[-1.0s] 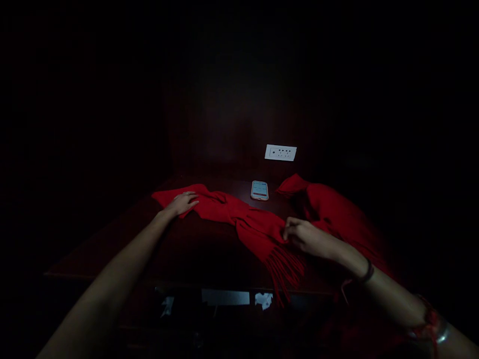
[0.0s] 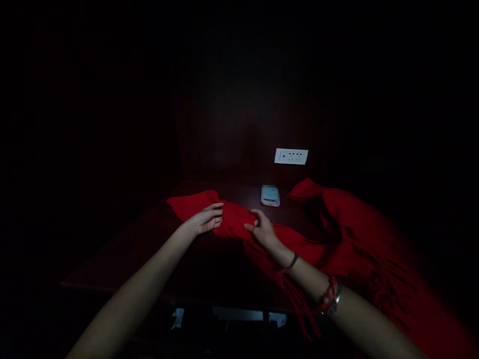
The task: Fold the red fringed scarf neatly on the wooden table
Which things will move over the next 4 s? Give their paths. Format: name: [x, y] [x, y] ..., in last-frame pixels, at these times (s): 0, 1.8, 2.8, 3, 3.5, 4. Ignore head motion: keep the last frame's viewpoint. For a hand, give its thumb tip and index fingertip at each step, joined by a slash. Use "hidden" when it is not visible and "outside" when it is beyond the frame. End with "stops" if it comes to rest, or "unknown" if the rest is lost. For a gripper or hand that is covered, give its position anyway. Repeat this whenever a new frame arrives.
red fringed scarf: [237, 221] [233, 231] [230, 229] [228, 225] [225, 224] [216, 224]
left hand: [226, 213]/[225, 204] [214, 230]/[205, 231] [195, 225]/[195, 213] [205, 218]/[209, 212] [217, 227]/[218, 226] [212, 222]/[213, 221]
right hand: [246, 223]/[250, 210] [248, 259]/[251, 223] [246, 263]/[234, 245] [247, 223]/[241, 225] [237, 225]/[233, 227] [225, 221]/[221, 218]

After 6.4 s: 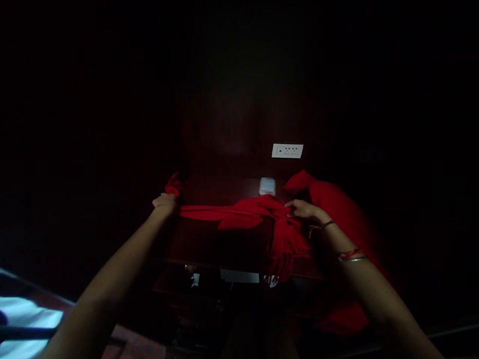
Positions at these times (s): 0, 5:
red fringed scarf: [247, 212] [232, 210]
left hand: [187, 190]/[184, 187] [211, 210]/[211, 207]
right hand: [290, 213]/[286, 212] [299, 187]/[296, 185]

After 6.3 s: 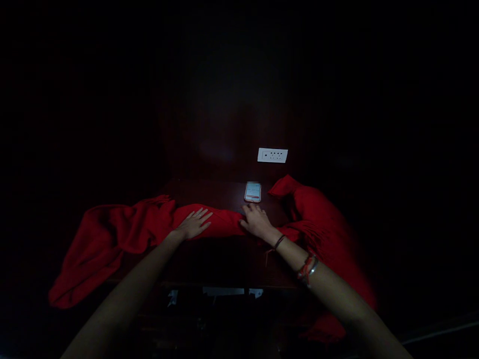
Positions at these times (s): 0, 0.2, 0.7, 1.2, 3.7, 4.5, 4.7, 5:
red fringed scarf: [221, 222] [216, 224] [217, 217] [214, 213] [231, 217] [240, 215] [232, 218] [234, 219]
left hand: [210, 223]/[211, 213] [210, 225]/[212, 214] [211, 225]/[214, 214] [196, 222]/[200, 212] [210, 234]/[213, 207] [242, 217]/[236, 205] [241, 211]/[236, 201] [229, 215]/[227, 206]
right hand: [244, 217]/[244, 206] [223, 223]/[226, 215] [257, 199]/[259, 197] [286, 180]/[286, 181] [307, 187]/[303, 186] [300, 179]/[299, 182] [247, 220]/[248, 227] [246, 224]/[245, 225]

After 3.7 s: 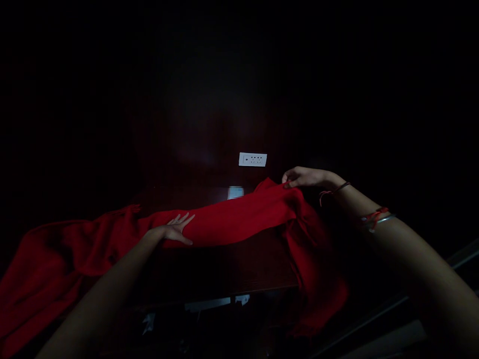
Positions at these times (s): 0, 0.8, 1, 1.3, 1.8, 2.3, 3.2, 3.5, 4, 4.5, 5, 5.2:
red fringed scarf: [213, 223] [223, 221] [215, 225] [217, 226] [218, 226] [216, 228] [214, 230] [207, 232] [207, 235] [220, 226] [217, 230] [217, 231]
left hand: [190, 244]/[194, 215] [225, 222]/[218, 210] [223, 217]/[218, 207] [211, 222]/[209, 212] [215, 224]/[214, 215] [205, 220]/[202, 211] [209, 248]/[201, 241] [197, 235]/[195, 239] [201, 232]/[197, 222] [215, 216]/[211, 207] [204, 216]/[201, 208] [206, 220]/[200, 211]
right hand: [285, 189]/[282, 188] [278, 182]/[278, 185] [230, 225]/[231, 232] [230, 230]/[229, 230] [237, 217]/[231, 211] [239, 211]/[235, 212] [233, 223]/[234, 215] [240, 219]/[235, 211] [238, 219]/[236, 210] [246, 204]/[244, 198] [223, 224]/[219, 224] [220, 216]/[217, 218]

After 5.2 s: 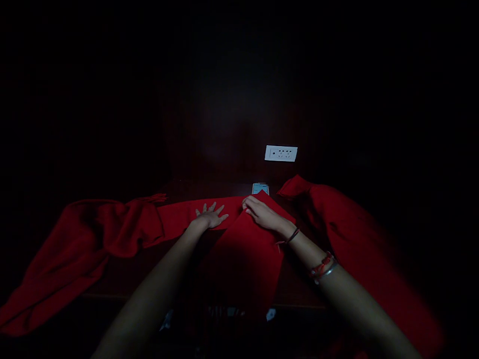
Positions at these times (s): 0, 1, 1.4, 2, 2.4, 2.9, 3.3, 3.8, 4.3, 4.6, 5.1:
red fringed scarf: [239, 227] [239, 234] [238, 232] [231, 224] [240, 222] [249, 241] [262, 234] [249, 242] [244, 229] [246, 232] [258, 233]
left hand: [228, 215]/[222, 206] [240, 222]/[237, 209] [239, 220]/[237, 209] [139, 223]/[131, 222] [237, 166]/[227, 156] [242, 214]/[237, 203] [240, 222]/[234, 206] [246, 240]/[241, 217] [225, 203]/[221, 195] [223, 209]/[218, 201] [245, 237]/[242, 209]

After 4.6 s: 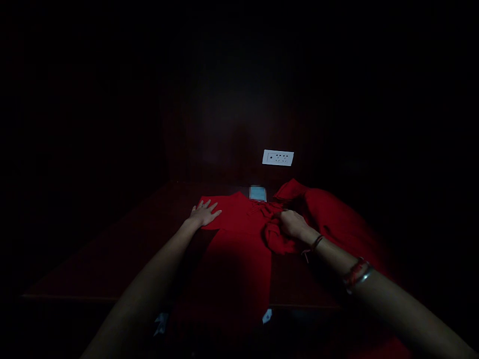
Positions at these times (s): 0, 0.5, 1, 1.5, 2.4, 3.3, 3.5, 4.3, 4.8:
red fringed scarf: [243, 235] [256, 236] [247, 235] [250, 232] [251, 232] [248, 240] [245, 241] [244, 239] [239, 236]
left hand: [221, 212]/[216, 204] [243, 240]/[240, 212] [237, 233]/[233, 210] [237, 232]/[237, 209] [238, 231]/[235, 212] [238, 233]/[238, 209] [238, 232]/[240, 217] [232, 200]/[228, 196] [229, 200]/[231, 198]
right hand: [284, 223]/[276, 219] [343, 190]/[342, 190] [246, 230]/[247, 218] [286, 206]/[292, 191] [324, 188]/[325, 191] unknown

